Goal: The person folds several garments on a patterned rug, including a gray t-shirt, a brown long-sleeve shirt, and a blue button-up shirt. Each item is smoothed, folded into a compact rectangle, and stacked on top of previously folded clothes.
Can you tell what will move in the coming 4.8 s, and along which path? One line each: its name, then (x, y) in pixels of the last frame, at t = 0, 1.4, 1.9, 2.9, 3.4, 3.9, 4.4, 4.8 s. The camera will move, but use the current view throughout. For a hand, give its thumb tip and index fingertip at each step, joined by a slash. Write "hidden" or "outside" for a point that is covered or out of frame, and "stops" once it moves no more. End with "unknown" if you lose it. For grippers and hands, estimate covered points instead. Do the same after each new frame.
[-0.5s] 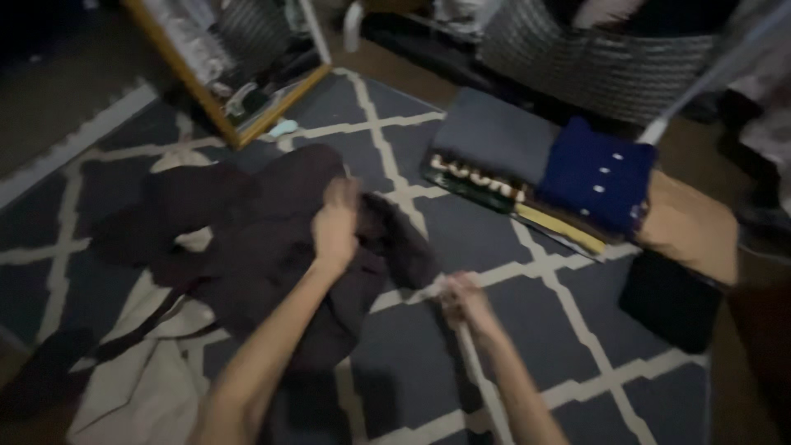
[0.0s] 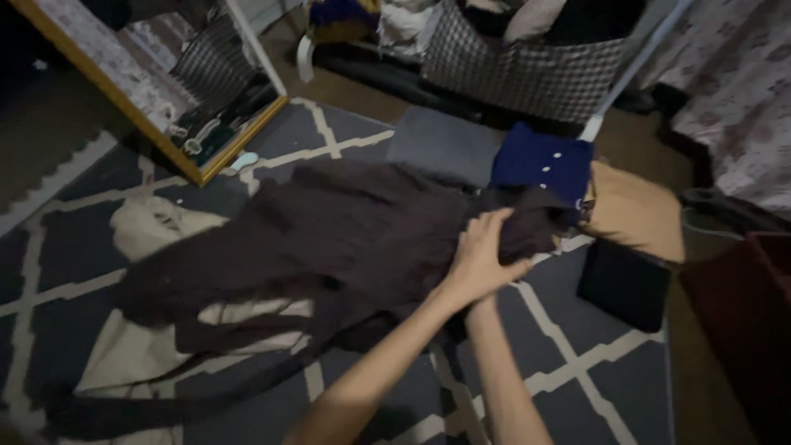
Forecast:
dark brown long-sleeve shirt: (365, 253) (473, 317) (471, 319) (431, 293) (453, 222) (452, 287) (443, 342) (446, 365)
left hand: (517, 259)/(501, 208) (362, 343)/(374, 285) (399, 370)/(423, 309) (298, 225)/(334, 232) (158, 156)/(198, 123) (337, 377)/(346, 313) outside/(323, 436) (368, 362)/(349, 338)
right hand: (490, 255)/(477, 237) (413, 355)/(426, 359) (459, 322)/(459, 326) (548, 310)/(558, 277) (649, 291)/(656, 276) (507, 389)/(522, 360) outside/(549, 428) (544, 353)/(571, 322)

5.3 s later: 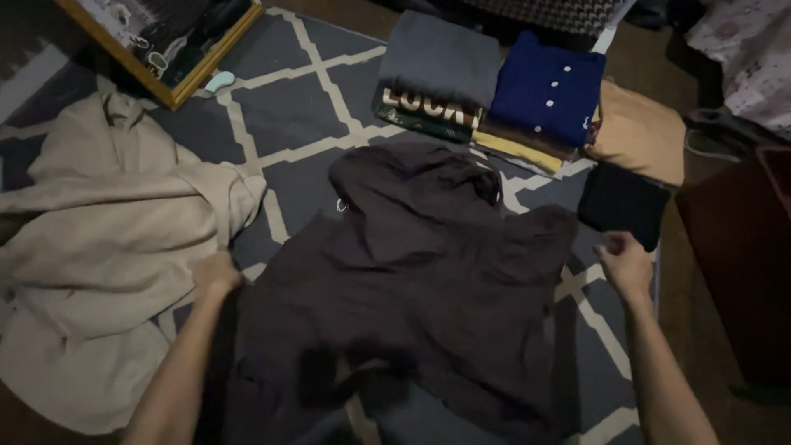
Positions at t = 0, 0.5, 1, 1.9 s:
dark brown long-sleeve shirt: (414, 284) (410, 280) (432, 289) (484, 225)
left hand: (253, 281)/(226, 259) (394, 230)/(426, 206) (441, 224)/(455, 174) (370, 64)/outside
right hand: (595, 246)/(609, 235) (490, 299)/(483, 274) (511, 339)/(509, 312) (673, 188)/(724, 155)

